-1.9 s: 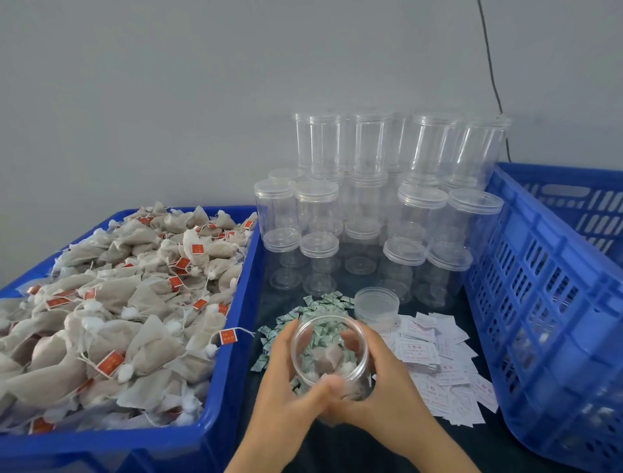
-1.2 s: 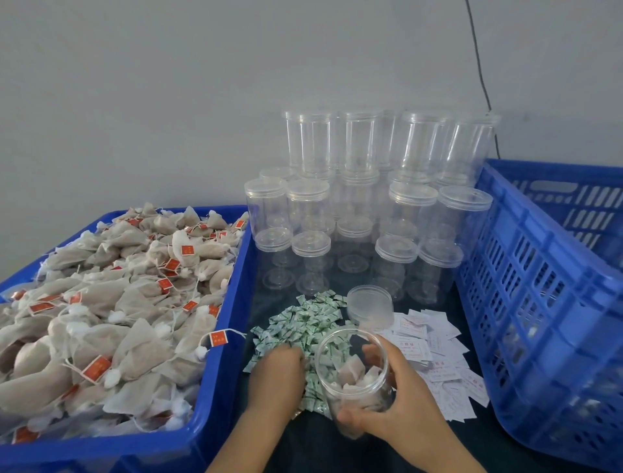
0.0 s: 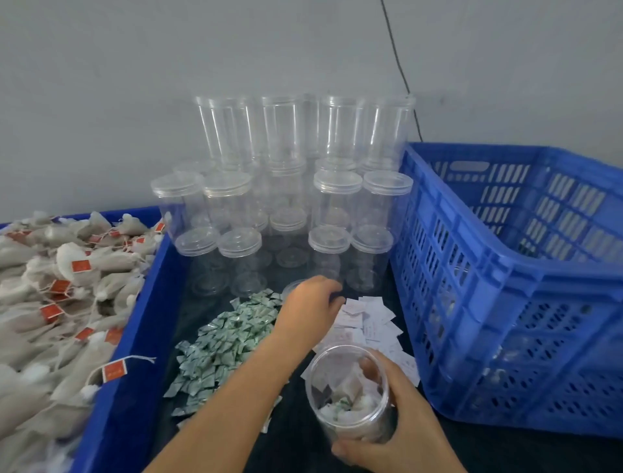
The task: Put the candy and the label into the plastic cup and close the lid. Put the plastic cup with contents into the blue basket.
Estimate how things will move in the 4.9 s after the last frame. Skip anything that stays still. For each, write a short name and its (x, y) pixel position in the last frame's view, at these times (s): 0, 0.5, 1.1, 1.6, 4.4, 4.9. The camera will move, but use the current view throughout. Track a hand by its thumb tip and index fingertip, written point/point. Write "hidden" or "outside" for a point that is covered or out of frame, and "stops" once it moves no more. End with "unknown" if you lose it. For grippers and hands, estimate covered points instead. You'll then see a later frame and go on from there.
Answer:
clear plastic jar: (351, 398) (374, 366) (372, 355) (359, 356) hidden hidden
green wrapped candy: (342, 403) (369, 367) (367, 355) hidden hidden hidden
white paper label: hidden (360, 305) (362, 287) (348, 318) hidden hidden
left hand: (340, 293)/(338, 285) (350, 303)/(348, 305) (346, 283)/(348, 284) (374, 377)/(374, 327) (320, 303)/(312, 279) (269, 253)/(252, 237)
right hand: (326, 452)/(343, 353) (351, 424)/(371, 327) (350, 400)/(374, 324) (335, 405)/(359, 323) unknown

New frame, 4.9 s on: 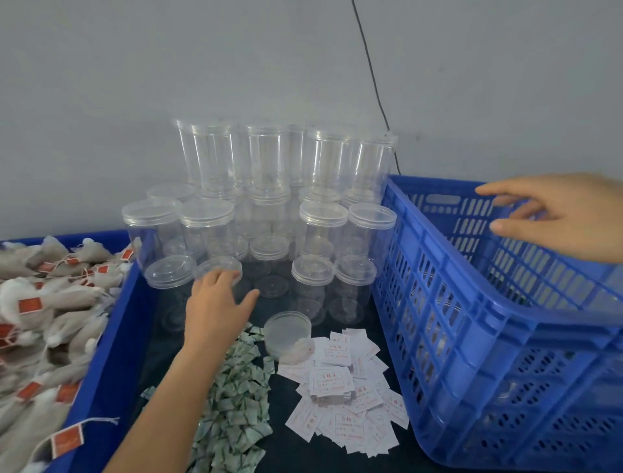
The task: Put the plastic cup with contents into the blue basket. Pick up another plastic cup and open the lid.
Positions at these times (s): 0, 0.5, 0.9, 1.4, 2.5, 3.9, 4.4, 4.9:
clear plastic jar: (211, 234) hidden hidden hidden outside (285, 459) (287, 390) (304, 431)
clear plastic lid: (206, 212) hidden hidden hidden (260, 419) (267, 412) (259, 384) (279, 392)

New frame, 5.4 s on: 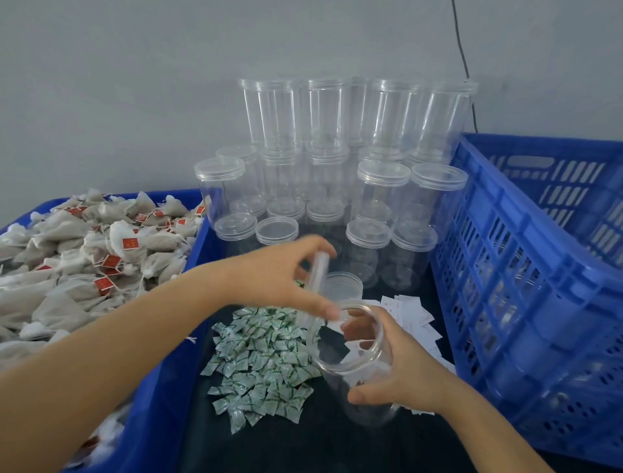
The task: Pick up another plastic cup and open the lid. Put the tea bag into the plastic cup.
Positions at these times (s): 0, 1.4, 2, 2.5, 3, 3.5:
clear plastic jar: (357, 369) (390, 377) (371, 383) (235, 375) (206, 407) (209, 421)
clear plastic lid: (313, 290) (337, 277) (330, 281) stops
tea bag with orange tag: hidden hidden hidden hidden (141, 329) (136, 313)
left hand: (344, 318)/(346, 255) (353, 283)/(311, 260) (278, 262)/(272, 251) (128, 262)/(129, 253) (150, 346)/(152, 306) (145, 314)/(116, 320)
right hand: (342, 400)/(340, 312) (373, 421)/(380, 321) (357, 431)/(360, 318) (209, 431)/(234, 309) outside/(206, 338) outside/(215, 342)

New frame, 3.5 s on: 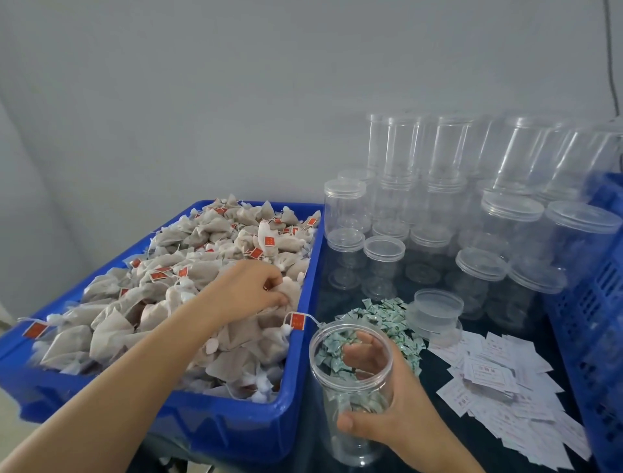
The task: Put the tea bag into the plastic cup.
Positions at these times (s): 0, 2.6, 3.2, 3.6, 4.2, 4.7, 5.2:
clear plastic jar: (353, 394) (363, 391) (372, 392) (371, 394) (371, 397) (368, 400) (369, 402)
tea bag with orange tag: (284, 295) (368, 413) (382, 420) (382, 421) (382, 424) stops
tea bag with orange tag: hidden hidden hidden hidden hidden (249, 305) (266, 272)
left hand: (289, 298)/(272, 298) (380, 346)/(392, 351) (277, 310)/(291, 288) (275, 312)/(274, 312) (230, 302)/(239, 315) (247, 287)/(244, 284) (250, 242)/(246, 243)
right hand: (333, 440)/(349, 332) (331, 442)/(349, 328) (347, 453)/(369, 339) (347, 457)/(369, 344) (349, 456)/(369, 343) (346, 459)/(367, 347) (349, 458)/(372, 349)

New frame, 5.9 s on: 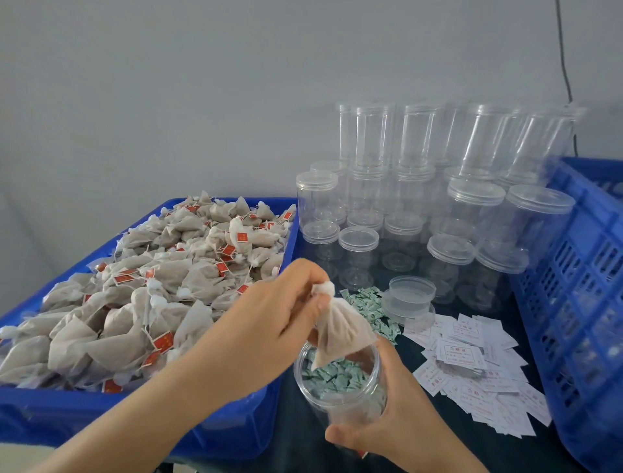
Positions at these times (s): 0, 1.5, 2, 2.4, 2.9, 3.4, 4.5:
clear plastic jar: (343, 388) (338, 385) (336, 386) (342, 382) (339, 372) (337, 376) (336, 377)
tea bag with orange tag: (352, 413) hidden hidden (358, 404) (354, 397) (354, 400) (352, 403)
tea bag with orange tag: (341, 330) hidden hidden (336, 400) (333, 390) (330, 392) (329, 395)
right hand: (321, 440)/(340, 335) (307, 447)/(329, 324) (303, 454)/(332, 326) (310, 444)/(329, 327) (316, 437)/(337, 329) stops

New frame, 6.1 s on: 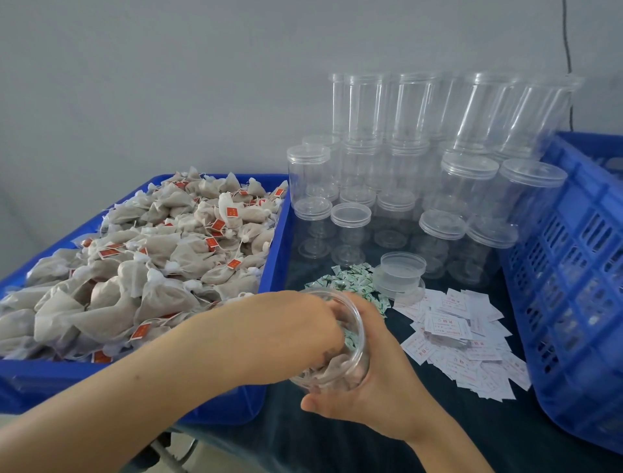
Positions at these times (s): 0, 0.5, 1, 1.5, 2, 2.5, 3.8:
clear plastic jar: (331, 353) (326, 356) (320, 352) (324, 349) (321, 353) (324, 351) (347, 349)
tea bag with orange tag: (347, 372) (344, 372) (342, 373) (348, 373) (345, 377) (347, 376) (361, 374)
tea bag with orange tag: (321, 375) (315, 371) (309, 367) (314, 366) (312, 370) (313, 368) (334, 370)
tea bag with orange tag: hidden hidden (312, 350) (323, 347) (317, 352) (316, 349) (337, 356)
tea bag with orange tag: (167, 297) (167, 297) (167, 297) (171, 299) (173, 299) (234, 238) (345, 321)
right hand: (302, 405)/(321, 300) (294, 419)/(315, 298) (298, 409)/(316, 300) (305, 413)/(324, 307) (300, 416)/(320, 308) (306, 416)/(323, 311) (318, 393)/(344, 294)

